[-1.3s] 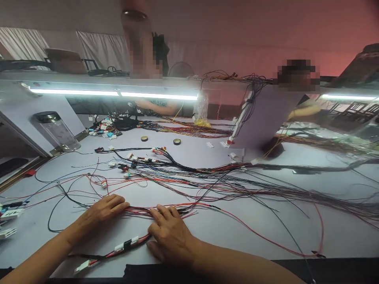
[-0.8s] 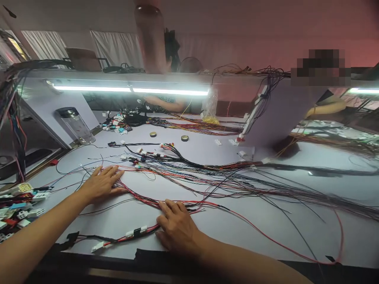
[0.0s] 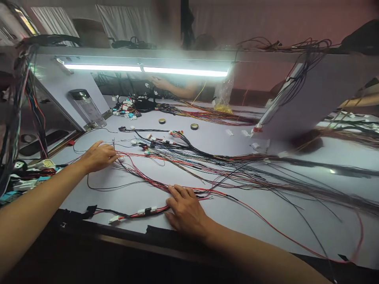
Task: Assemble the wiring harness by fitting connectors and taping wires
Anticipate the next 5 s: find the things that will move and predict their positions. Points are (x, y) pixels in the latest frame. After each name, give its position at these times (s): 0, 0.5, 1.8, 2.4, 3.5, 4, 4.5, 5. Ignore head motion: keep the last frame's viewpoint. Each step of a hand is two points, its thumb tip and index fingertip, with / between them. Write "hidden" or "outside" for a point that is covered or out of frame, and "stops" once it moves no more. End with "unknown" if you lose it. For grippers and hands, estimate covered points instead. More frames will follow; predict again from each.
red and black wire harness with taped connectors: (157, 185) (156, 185) (165, 178) (163, 201) (169, 192) (174, 194) stops
long black branched wire harness with connectors: (198, 152) (198, 152) (198, 152) (198, 152) (198, 152) (192, 154) (185, 153) (191, 150)
left hand: (119, 157)/(114, 160) (115, 150)/(111, 148) (150, 165)/(154, 160) (133, 214)/(142, 206) (185, 202)/(193, 193) (172, 169)/(180, 166) (158, 158)/(158, 154) (158, 155)/(165, 158)
right hand: (166, 214)/(168, 204) (166, 215)/(168, 204) (167, 211)/(164, 197) (168, 209)/(164, 199) (176, 195)/(174, 197) (178, 154)/(176, 157) (168, 154)/(167, 154) (189, 142)/(188, 138)

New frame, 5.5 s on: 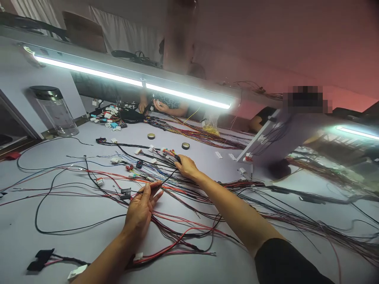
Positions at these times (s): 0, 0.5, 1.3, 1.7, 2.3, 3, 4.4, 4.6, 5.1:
long black branched wire harness with connectors: (179, 170) (181, 170) (178, 170) (173, 177) (179, 173) (181, 170) (179, 172) (181, 172) (182, 174)
left hand: (150, 183)/(157, 184) (148, 182)/(156, 182) (145, 182)/(151, 177) (135, 180)/(139, 173) (141, 178)/(138, 176) (145, 180)/(139, 175) (144, 178)/(137, 174) (143, 178)/(136, 173) (138, 178)/(133, 174)
right hand: (175, 163)/(176, 160) (176, 162)/(174, 159) (169, 162)/(168, 165) (167, 179)/(165, 180) (175, 166)/(175, 158) (178, 160)/(178, 156) (176, 170)/(174, 169) (174, 166)/(174, 166) (175, 167)/(174, 169)

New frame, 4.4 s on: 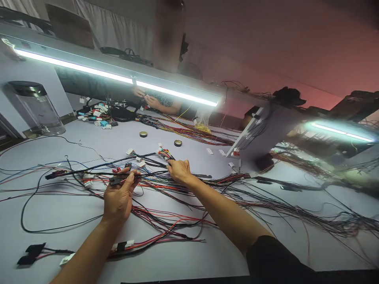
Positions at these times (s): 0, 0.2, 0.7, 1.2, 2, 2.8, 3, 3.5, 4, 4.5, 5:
long black branched wire harness with connectors: (172, 169) (173, 169) (174, 170) (173, 174) (171, 171) (163, 182) (162, 182) (162, 179) (167, 175) (166, 175) (163, 179)
left hand: (136, 173)/(129, 170) (135, 173)/(128, 169) (131, 174)/(125, 171) (129, 174)/(125, 171) (137, 176)/(137, 175) (147, 180)/(146, 175) (147, 180)/(143, 176) (146, 180)/(148, 174) (147, 181)/(146, 179) (140, 179)/(143, 181) (139, 174)/(141, 172)
right hand: (168, 166)/(167, 165) (166, 163)/(166, 162) (167, 163)/(166, 165) (164, 170)/(164, 171) (165, 162)/(167, 169) (156, 180)/(159, 186) (154, 176)/(158, 184) (156, 167)/(155, 159) (158, 157)/(154, 161) (161, 166)/(157, 164) (155, 186)/(150, 171)

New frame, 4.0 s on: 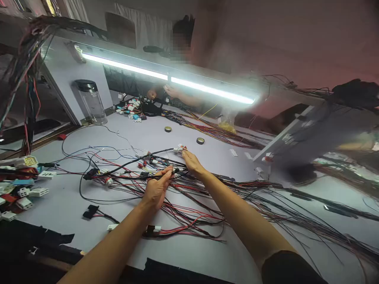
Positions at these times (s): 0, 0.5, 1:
left hand: (173, 172)/(171, 170) (166, 170)/(168, 172) (167, 164)/(167, 163)
right hand: (182, 151)/(177, 155) (184, 160)/(180, 158) (178, 178)/(174, 163)

